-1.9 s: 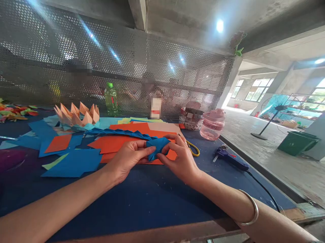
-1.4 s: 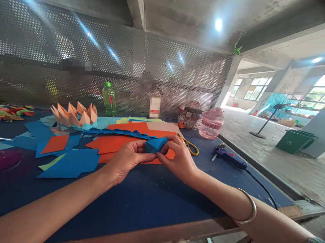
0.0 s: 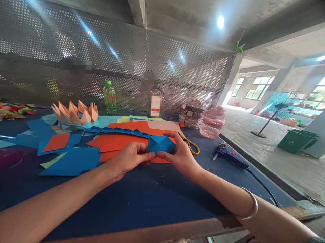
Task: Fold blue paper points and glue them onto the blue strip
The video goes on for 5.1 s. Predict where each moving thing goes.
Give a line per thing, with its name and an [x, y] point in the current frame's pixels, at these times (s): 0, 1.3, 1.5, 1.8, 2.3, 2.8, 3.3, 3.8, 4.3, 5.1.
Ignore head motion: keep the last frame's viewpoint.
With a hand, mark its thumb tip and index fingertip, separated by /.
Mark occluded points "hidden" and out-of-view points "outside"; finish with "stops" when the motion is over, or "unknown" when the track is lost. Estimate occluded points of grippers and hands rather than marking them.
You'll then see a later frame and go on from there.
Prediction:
left hand: [161, 155]/[154, 160] [150, 140]/[148, 141] [154, 146]/[151, 141] [157, 150]/[156, 143] [162, 153]/[160, 144] [161, 154]/[160, 145] [163, 156]/[161, 145] [161, 157]/[159, 146] [160, 158]/[158, 150] [157, 154]/[156, 143]
right hand: [157, 153]/[165, 137] [160, 155]/[155, 144] [157, 156]/[155, 147] [158, 152]/[162, 151] [157, 152]/[163, 153] [158, 150]/[164, 152] [159, 150]/[164, 153] [156, 154]/[165, 146] [158, 153]/[167, 144] [158, 153]/[164, 141]

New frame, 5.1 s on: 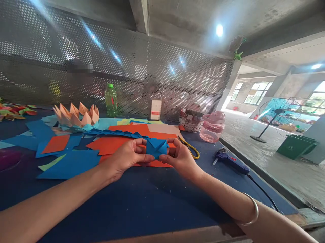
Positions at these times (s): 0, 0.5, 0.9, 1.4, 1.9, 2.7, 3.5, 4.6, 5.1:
left hand: [157, 158]/[156, 147] [157, 153]/[151, 147] [154, 149]/[150, 146] [156, 156]/[155, 156] [156, 154]/[158, 155] [155, 149]/[157, 154] [155, 154]/[158, 154] [155, 151]/[158, 153] [155, 147]/[153, 150]
right hand: [158, 157]/[165, 145] [158, 156]/[165, 144] [162, 152]/[167, 142] [157, 157]/[158, 152] [159, 155]/[160, 154] [162, 156]/[159, 153] [162, 154]/[157, 153] [163, 155]/[155, 155] [161, 147]/[171, 135]

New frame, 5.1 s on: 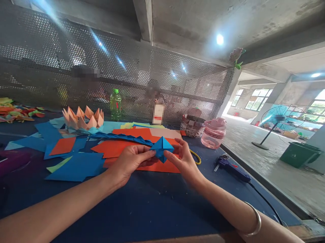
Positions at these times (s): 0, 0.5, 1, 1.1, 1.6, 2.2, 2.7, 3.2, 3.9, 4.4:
small folded blue paper point: [162, 148] [165, 152] [163, 155] [162, 155] [159, 153] [159, 154] [160, 153] [160, 152] [162, 151] [162, 150]
left hand: [159, 152]/[157, 155] [162, 157]/[159, 161] [159, 161]/[156, 164] [158, 160]/[155, 164] [158, 152]/[157, 156] [158, 152]/[156, 153] [162, 159]/[158, 163] [161, 162]/[159, 161] [162, 160]/[160, 162] [159, 155]/[161, 159]
right hand: [165, 153]/[174, 140] [160, 162]/[167, 145] [159, 167]/[163, 153] [159, 167]/[162, 153] [166, 154]/[165, 146] [162, 164]/[160, 159] [164, 160]/[162, 155] [162, 162]/[160, 157] [164, 160]/[163, 160] [166, 158]/[159, 157]

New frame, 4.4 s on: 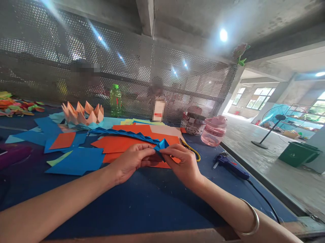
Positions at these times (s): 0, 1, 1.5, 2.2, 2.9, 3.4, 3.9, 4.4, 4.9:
small folded blue paper point: [162, 146] [163, 146] [164, 146] [167, 150] [164, 152] [165, 149] [163, 149] stops
left hand: [159, 151]/[161, 155] [161, 151]/[158, 155] [162, 149]/[158, 154] [163, 152]/[160, 159] [159, 151]/[156, 157] [162, 157]/[161, 159] [162, 154]/[162, 155] stops
right hand: [165, 154]/[159, 152] [163, 161]/[158, 159] [162, 150]/[168, 143] [160, 161]/[166, 145] [160, 160]/[165, 146] [162, 154]/[165, 147] [168, 149]/[173, 143] [166, 152]/[163, 149] [163, 157]/[163, 156]

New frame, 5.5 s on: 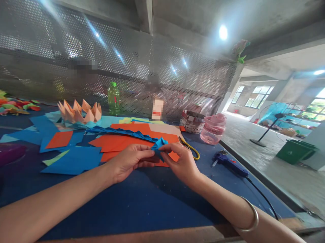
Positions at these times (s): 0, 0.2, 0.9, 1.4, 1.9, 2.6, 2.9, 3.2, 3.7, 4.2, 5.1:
right hand: [163, 153]/[160, 152] [163, 153]/[159, 154] [164, 156]/[159, 156] [162, 159]/[161, 160] [163, 160]/[157, 159] [160, 153]/[157, 154] [160, 154]/[160, 158] [161, 155]/[162, 158] [162, 151]/[163, 156] [165, 148]/[168, 140] [164, 152]/[160, 147]

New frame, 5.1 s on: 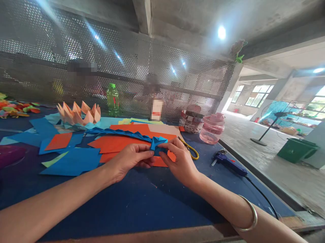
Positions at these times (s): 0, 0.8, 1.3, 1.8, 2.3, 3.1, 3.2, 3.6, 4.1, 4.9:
small folded blue paper point: [158, 143] [160, 145] [160, 144] [161, 144] [160, 144] [164, 146] [164, 146] [165, 148] [162, 144] [157, 146]
left hand: [158, 153]/[157, 156] [157, 152]/[156, 154] [155, 152]/[158, 152] [153, 151]/[157, 152] [156, 151]/[156, 153] [159, 152]/[157, 153] [158, 152]/[157, 153] [158, 152]/[158, 156] [157, 150]/[157, 151] [152, 145]/[152, 146]
right hand: [163, 153]/[158, 147] [162, 153]/[157, 151] [161, 154]/[156, 154] [162, 155]/[157, 156] [161, 157]/[155, 157] [158, 153]/[160, 159] [157, 153]/[159, 158] [158, 156]/[159, 160] [158, 153]/[157, 153] [162, 149]/[164, 155]

